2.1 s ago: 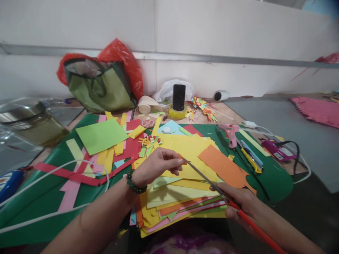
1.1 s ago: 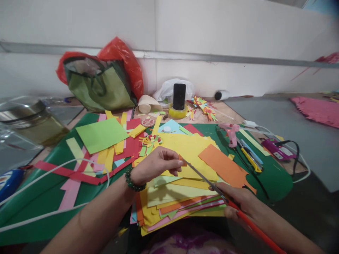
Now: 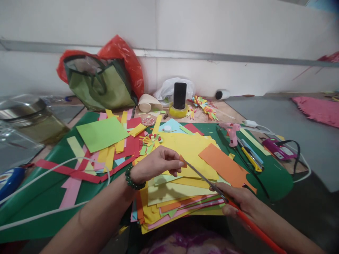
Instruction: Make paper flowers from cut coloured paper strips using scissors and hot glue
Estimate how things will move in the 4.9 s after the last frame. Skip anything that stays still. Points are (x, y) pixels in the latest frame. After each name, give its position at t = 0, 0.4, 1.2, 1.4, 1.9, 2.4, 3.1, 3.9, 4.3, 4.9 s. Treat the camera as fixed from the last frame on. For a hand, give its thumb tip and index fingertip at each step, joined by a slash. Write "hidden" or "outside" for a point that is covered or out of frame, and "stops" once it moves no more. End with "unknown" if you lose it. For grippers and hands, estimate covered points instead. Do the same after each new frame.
scissors with red and yellow handles: (225, 195) (225, 198) (225, 199) (225, 201) (235, 183) (226, 186) (226, 183) (223, 192) stops
small orange paper cutout: (183, 161) (183, 163) (181, 168) (181, 169) (180, 152) (182, 151) (184, 153) (184, 156) stops
left hand: (189, 167)/(182, 170) (189, 170)/(181, 171) (187, 177)/(182, 177) (186, 180)/(181, 178) (184, 155)/(181, 157) (186, 153)/(181, 154) (188, 155)/(184, 156) (187, 161)/(183, 161) stops
right hand: (216, 206)/(200, 187) (217, 209)/(202, 192) (217, 212)/(205, 199) (219, 215)/(206, 202) (240, 194)/(216, 175) (223, 190)/(207, 175) (217, 185)/(206, 174) (218, 201)/(199, 184) (217, 200)/(200, 187) (216, 201)/(200, 191)

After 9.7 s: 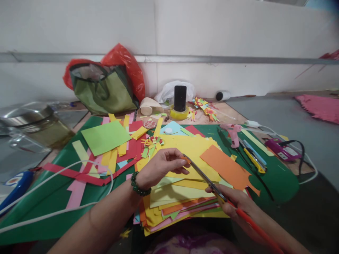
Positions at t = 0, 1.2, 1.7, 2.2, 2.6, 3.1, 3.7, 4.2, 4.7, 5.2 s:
scissors with red and yellow handles: (221, 195) (224, 197) (225, 199) stops
right hand: (218, 203)/(206, 192) (221, 209)/(203, 194) (221, 210)/(204, 197) (220, 209)/(206, 198) (219, 210)/(206, 198) (218, 209)/(203, 195) (219, 210)/(204, 196) (221, 211)/(202, 194) (221, 213)/(204, 195) (221, 209)/(204, 195)

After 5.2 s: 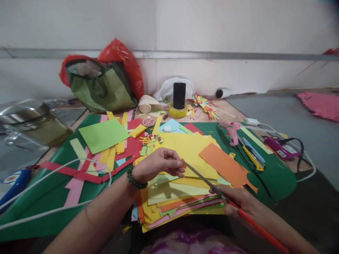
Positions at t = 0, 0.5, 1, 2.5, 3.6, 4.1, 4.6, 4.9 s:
scissors with red and yellow handles: (224, 197) (223, 196) (222, 196) (214, 198) (215, 145) (218, 149) stops
small orange paper cutout: (184, 164) (185, 163) (185, 164) (185, 162) (175, 147) (175, 141) stops
left hand: (188, 164)/(181, 166) (190, 165)/(181, 166) (190, 165)/(181, 168) (190, 163)/(182, 167) (179, 150)/(172, 149) (177, 145)/(172, 144) (174, 142)/(172, 141) (175, 142)/(173, 142)
right hand: (218, 206)/(202, 192) (223, 204)/(207, 198) (228, 208)/(202, 196) (215, 202)/(200, 204) (215, 148)/(214, 142) (176, 139)/(177, 135) (170, 138)/(174, 135) (172, 138)/(175, 135)

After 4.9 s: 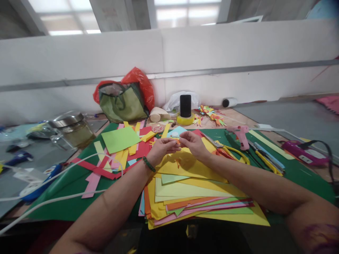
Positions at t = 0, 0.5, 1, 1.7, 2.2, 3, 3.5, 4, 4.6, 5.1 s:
small orange paper cutout: (179, 142) (179, 141) (179, 141) (181, 144) (182, 145) (182, 146) (182, 146) (183, 146) (184, 150) (184, 150)
left hand: (181, 141)/(179, 143) (183, 142)/(180, 143) (182, 140)/(177, 142) (185, 142)/(179, 146) (185, 142)/(181, 146) (185, 142)/(180, 146) (185, 142)/(180, 146) (185, 142)/(180, 146) (176, 132)/(177, 141) (182, 143)/(178, 142)
right hand: (178, 138)/(181, 137) (179, 138)/(182, 137) (178, 140)/(182, 142) (181, 144)/(181, 145) (182, 142)/(182, 146) (183, 142)/(182, 145) (181, 142)/(181, 146) (185, 138)/(184, 142) (183, 141)/(185, 146) (185, 142)/(185, 147)

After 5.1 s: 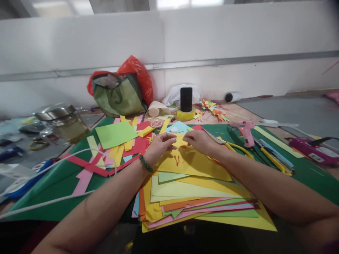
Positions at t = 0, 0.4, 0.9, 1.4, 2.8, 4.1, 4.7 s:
small orange paper cutout: (183, 147) (183, 147) (181, 142) (180, 141) (181, 134) (185, 128) (179, 137)
orange paper circle: hidden hidden hidden hidden hidden (140, 113) (177, 140)
left hand: (181, 138)/(176, 138) (179, 141)/(178, 140) (185, 138)/(183, 143) (183, 142)/(184, 143) (181, 142)/(185, 138) (143, 110)/(139, 115) (181, 140)/(179, 142)
right hand: (185, 138)/(184, 144) (185, 145)/(183, 148) (182, 137)/(179, 142) (179, 138)/(182, 142) (181, 136)/(183, 141) (183, 128)/(185, 129) (178, 138)/(180, 133)

